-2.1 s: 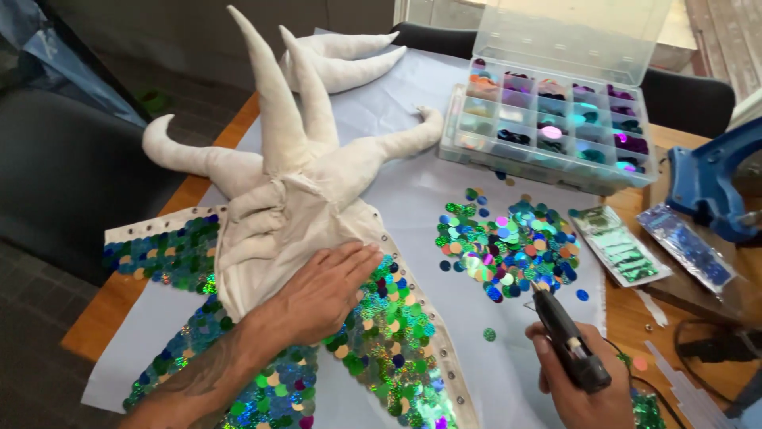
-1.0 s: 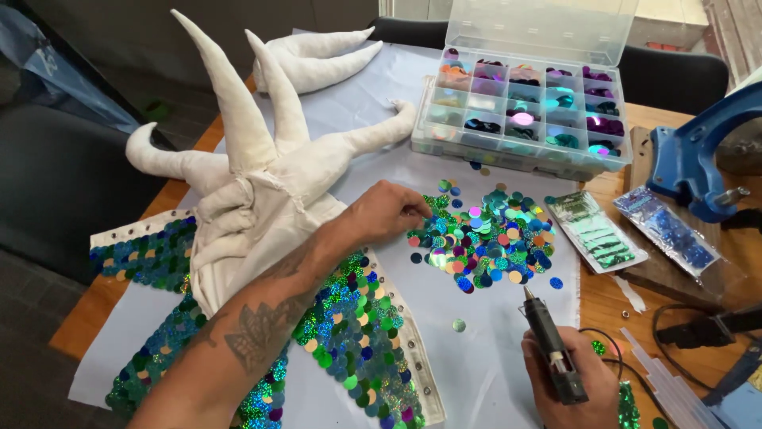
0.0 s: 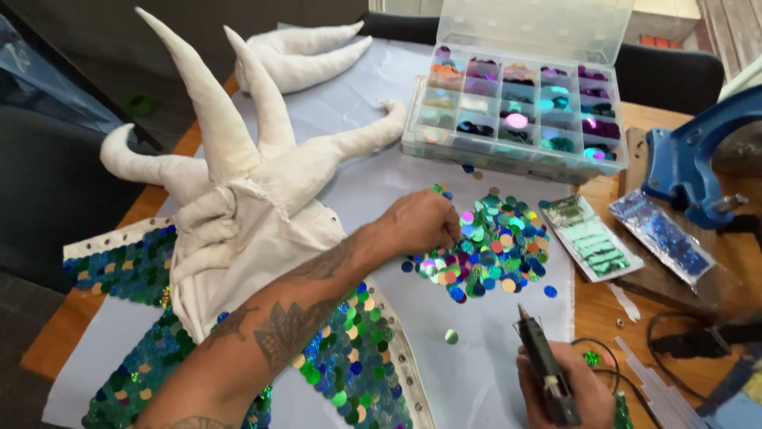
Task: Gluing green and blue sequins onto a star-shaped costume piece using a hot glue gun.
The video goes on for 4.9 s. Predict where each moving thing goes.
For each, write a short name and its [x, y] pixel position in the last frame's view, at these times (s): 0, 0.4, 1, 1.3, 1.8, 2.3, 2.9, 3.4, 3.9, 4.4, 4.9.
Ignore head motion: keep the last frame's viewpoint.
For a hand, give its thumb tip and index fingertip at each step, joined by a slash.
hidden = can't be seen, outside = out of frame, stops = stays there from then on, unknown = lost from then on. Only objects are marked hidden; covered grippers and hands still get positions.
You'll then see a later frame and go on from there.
black hot glue gun: [545, 371] [540, 359] [521, 358] [508, 333] [549, 304] [574, 340] [575, 334] [502, 307] [364, 245] [356, 233] [358, 235]
green round sequin: hidden [446, 218] [296, 248] [293, 280] [411, 269] hidden hidden hidden hidden hidden hidden
green round sequin: hidden hidden hidden hidden hidden hidden hidden [378, 233] [314, 247] [318, 243] [321, 244]
left hand: [448, 242]/[453, 233] [446, 223]/[446, 225] [292, 249]/[302, 237] [286, 281]/[288, 279] [405, 269]/[409, 262] [443, 190]/[453, 188] [470, 221]/[474, 214] [371, 239]/[377, 225] [307, 251]/[305, 242] [311, 244]/[306, 236] [314, 246]/[312, 242]
right hand: [522, 357]/[538, 344] [518, 350]/[534, 340] [496, 352]/[513, 339] [480, 343]/[490, 332] [522, 308]/[528, 302] [544, 322]/[572, 329] [551, 320]/[581, 323] [479, 313]/[502, 305] [348, 254]/[376, 278] [342, 242]/[380, 267] [345, 246]/[394, 265]

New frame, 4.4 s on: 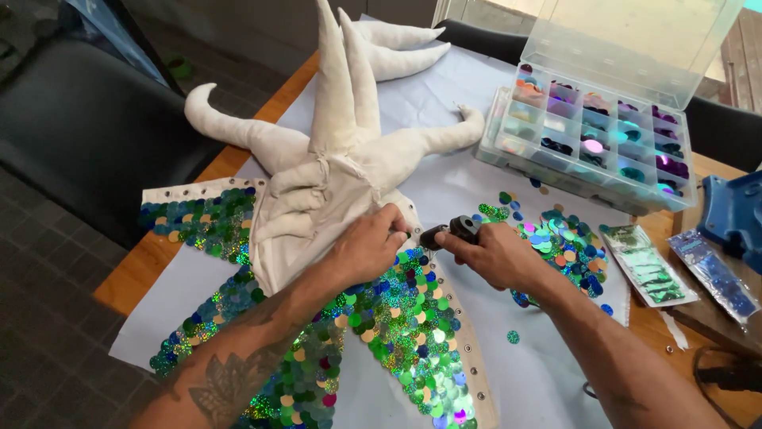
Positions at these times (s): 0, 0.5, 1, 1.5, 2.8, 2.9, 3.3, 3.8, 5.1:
black hot glue gun: [454, 232] [452, 234] [466, 236] [486, 248] [490, 252] [491, 253] [489, 252] [490, 254] [618, 232]
green round sequin: [407, 236] [411, 237] [416, 243] [414, 244] [420, 246] [420, 246] [420, 246] [420, 246] hidden
left hand: [402, 236]/[397, 227] [406, 238]/[403, 234] [410, 241]/[406, 239] [408, 240]/[404, 240] [391, 253]/[414, 249] [391, 257]/[416, 252] [391, 262]/[418, 251] [396, 261]/[418, 252] [478, 204]/[462, 209]
right hand: [442, 238]/[469, 268] [441, 243]/[480, 269] [453, 242]/[468, 269] [487, 242]/[472, 273] [499, 248]/[483, 282] [499, 249]/[482, 283] [497, 251]/[479, 282] [496, 251]/[479, 283] [634, 226]/[587, 256]

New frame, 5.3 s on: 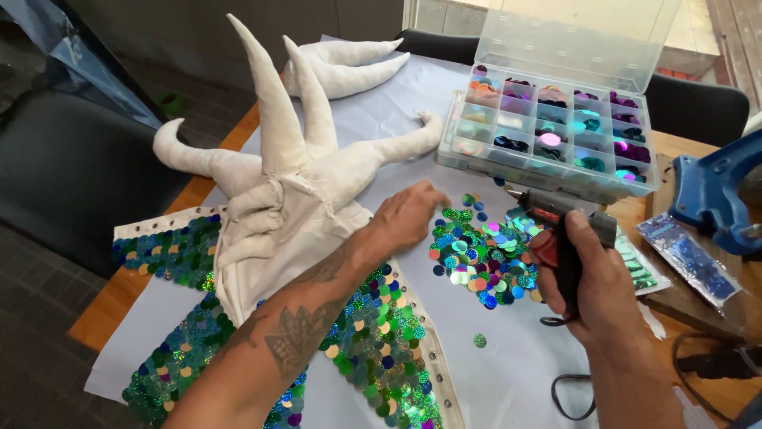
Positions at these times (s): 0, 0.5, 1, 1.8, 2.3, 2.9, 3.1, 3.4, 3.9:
black hot glue gun: [566, 222] [541, 223] [502, 234] [502, 237] [496, 241] [455, 250] [418, 242] [394, 240] [394, 240]
green glitter sequin: hidden hidden [418, 226] [427, 237] [427, 259] [376, 241] [361, 254] stops
left hand: [436, 216]/[441, 216] [429, 229]/[433, 222] [414, 223]/[417, 222] [423, 235]/[425, 224] [425, 266]/[431, 250] [372, 240]/[380, 233] [358, 253]/[362, 243] [350, 252]/[348, 244] [352, 248]/[354, 240]
right hand: [581, 215]/[537, 247] [553, 218]/[522, 250] [507, 230]/[487, 256] [508, 233]/[488, 257] [502, 237]/[481, 251] [454, 250]/[456, 278] [408, 245]/[421, 273] [381, 242]/[415, 274] [380, 244]/[419, 275]

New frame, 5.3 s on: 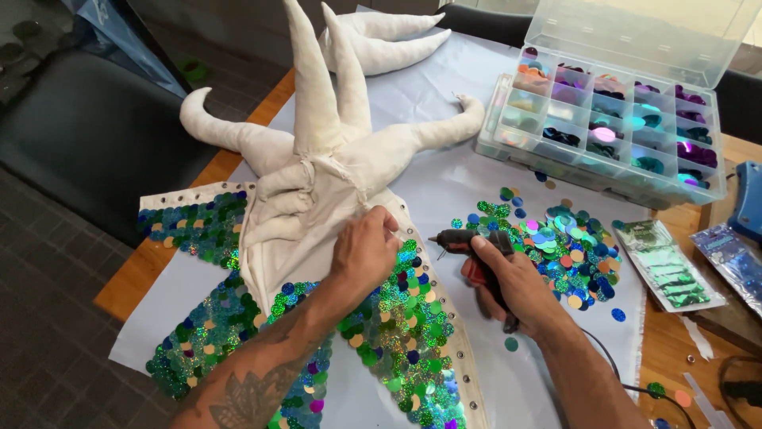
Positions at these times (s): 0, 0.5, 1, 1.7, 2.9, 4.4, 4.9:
black hot glue gun: [474, 245] [487, 245] [492, 245] [493, 245] [592, 228] [457, 254] [425, 244]
left hand: [396, 240]/[389, 226] [394, 241]/[388, 230] [373, 254]/[392, 251] [371, 259]/[396, 250] [443, 258]/[450, 249] [381, 248]/[377, 246] [372, 245]/[366, 249]
right hand: [480, 240]/[469, 277] [496, 239]/[478, 275] [505, 240]/[484, 277] [505, 240]/[485, 277] [618, 224]/[568, 251] [452, 255]/[452, 280] [412, 247]/[443, 279]

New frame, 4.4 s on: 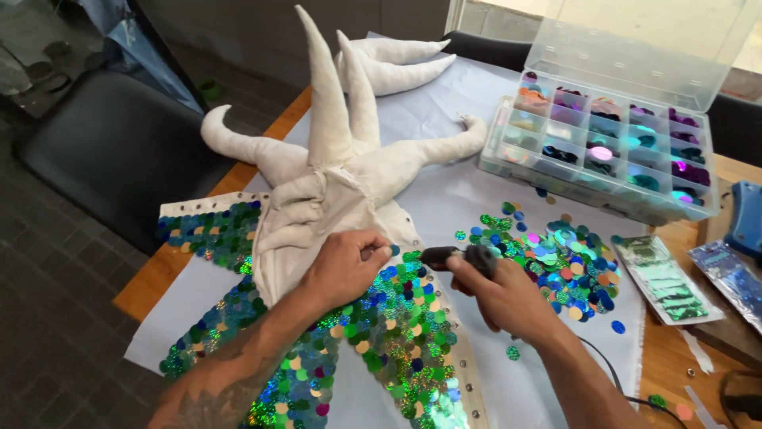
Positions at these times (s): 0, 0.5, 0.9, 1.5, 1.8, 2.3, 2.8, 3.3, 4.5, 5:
black hot glue gun: [462, 259] [431, 248] [430, 249] [453, 248] [474, 256] stops
right hand: [457, 259]/[457, 284] [419, 251]/[448, 283] [417, 255]/[452, 279] [444, 247]/[454, 285] [477, 250]/[470, 287] [483, 251]/[474, 290] stops

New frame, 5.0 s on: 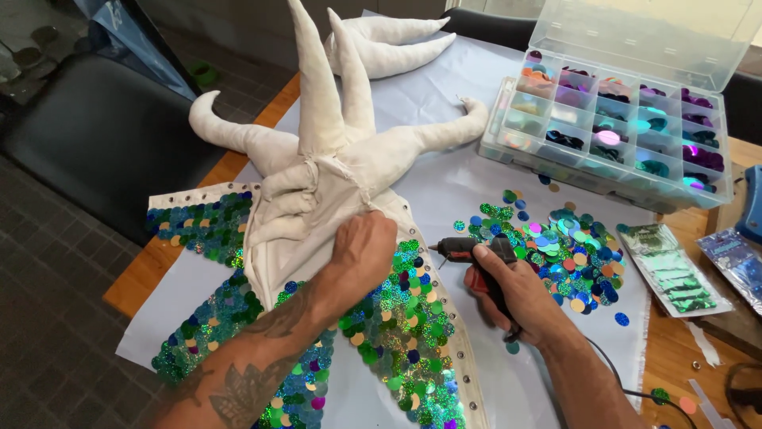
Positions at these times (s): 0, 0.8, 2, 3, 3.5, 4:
black hot glue gun: [476, 253] [477, 251] [632, 229] [601, 244] [440, 251] [466, 246]
small shiny sequin: hidden hidden hidden hidden [365, 261] [386, 237]
left hand: [380, 243]/[383, 244] [367, 245]/[383, 236] [417, 261]/[424, 246] [446, 228]/[446, 218] [364, 265]/[362, 258] [380, 242]/[379, 230]
right hand: [482, 248]/[474, 288] [484, 247]/[475, 282] [648, 219]/[596, 235] [617, 233]/[570, 261] [435, 253]/[444, 286] [468, 243]/[469, 277]

